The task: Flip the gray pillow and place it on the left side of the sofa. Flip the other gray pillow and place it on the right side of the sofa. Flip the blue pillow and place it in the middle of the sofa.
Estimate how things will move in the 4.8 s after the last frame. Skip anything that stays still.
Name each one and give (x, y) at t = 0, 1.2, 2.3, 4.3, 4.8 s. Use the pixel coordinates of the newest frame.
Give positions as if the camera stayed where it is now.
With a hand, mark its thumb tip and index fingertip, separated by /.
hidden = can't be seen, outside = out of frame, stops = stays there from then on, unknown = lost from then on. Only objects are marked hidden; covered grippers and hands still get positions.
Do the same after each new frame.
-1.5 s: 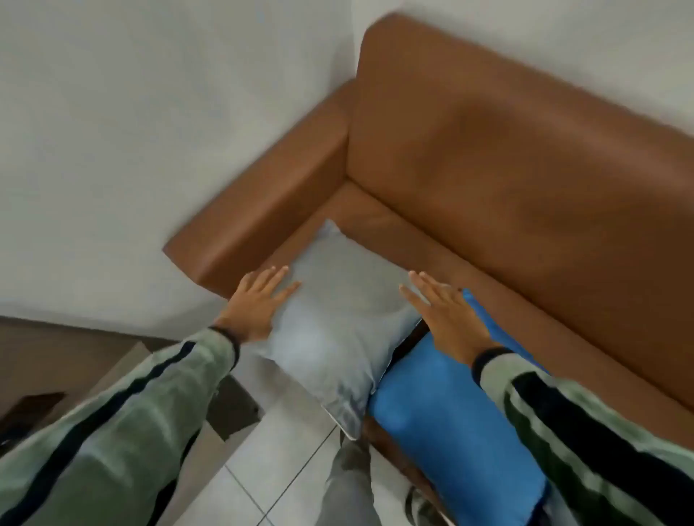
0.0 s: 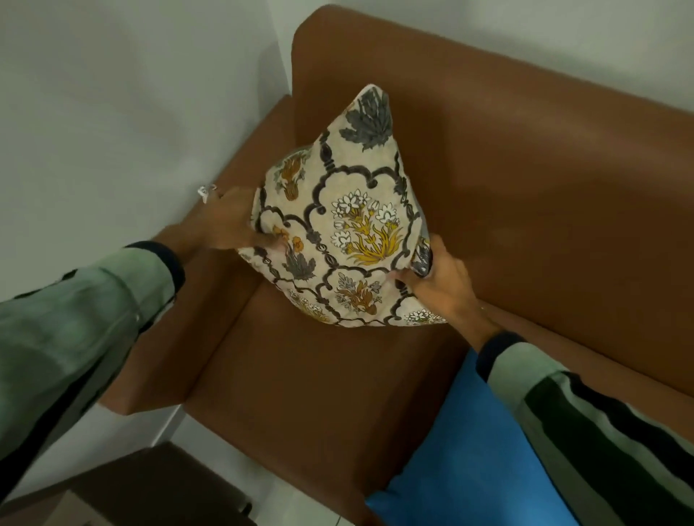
blue pillow with fan-patterned front: (477, 466) (477, 466) (477, 466) (477, 466) (530, 499)
left hand: (292, 253)/(283, 202) (406, 337)/(414, 277) outside outside/(464, 494) (422, 513)/(424, 447)
right hand: (388, 271)/(417, 242) (522, 338)/(549, 291) outside outside/(645, 490) (675, 514)/(661, 455)

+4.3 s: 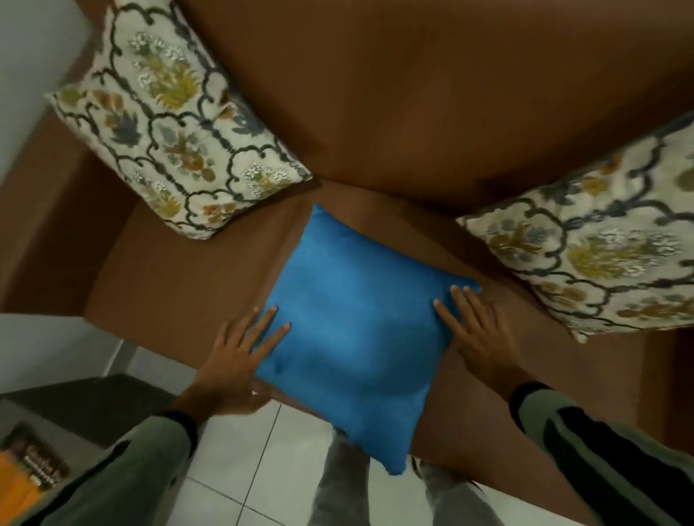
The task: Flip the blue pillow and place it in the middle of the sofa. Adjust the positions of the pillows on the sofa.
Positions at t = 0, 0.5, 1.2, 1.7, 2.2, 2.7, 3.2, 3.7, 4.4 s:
cream floral pillow with gray back: (173, 132) (173, 132) (173, 132) (173, 132) (173, 132) (173, 132) (173, 132) (173, 132) (192, 136)
cream floral pillow with gray back: (609, 245) (609, 245) (609, 245) (609, 245) (609, 245) (609, 245) outside outside (484, 174)
blue pillow with fan-patterned front: (360, 331) (345, 325) (355, 199) (371, 145) (367, 129) (373, 148) (377, 139) stops
left hand: (268, 392)/(284, 326) (259, 350)/(253, 297) (276, 230)/(275, 154) (297, 155)/(286, 92) (354, 146)/(351, 101) (291, 150)/(282, 117) (608, 245)/(644, 200) (544, 226)/(556, 177) (157, 168)/(148, 124)
right hand: (471, 347)/(443, 300) (437, 301)/(428, 257) (454, 184)/(473, 176) (480, 134)/(491, 134) (377, 137)/(399, 88) (466, 170)/(503, 141) (673, 236)/outside outside (198, 155)/(177, 121)

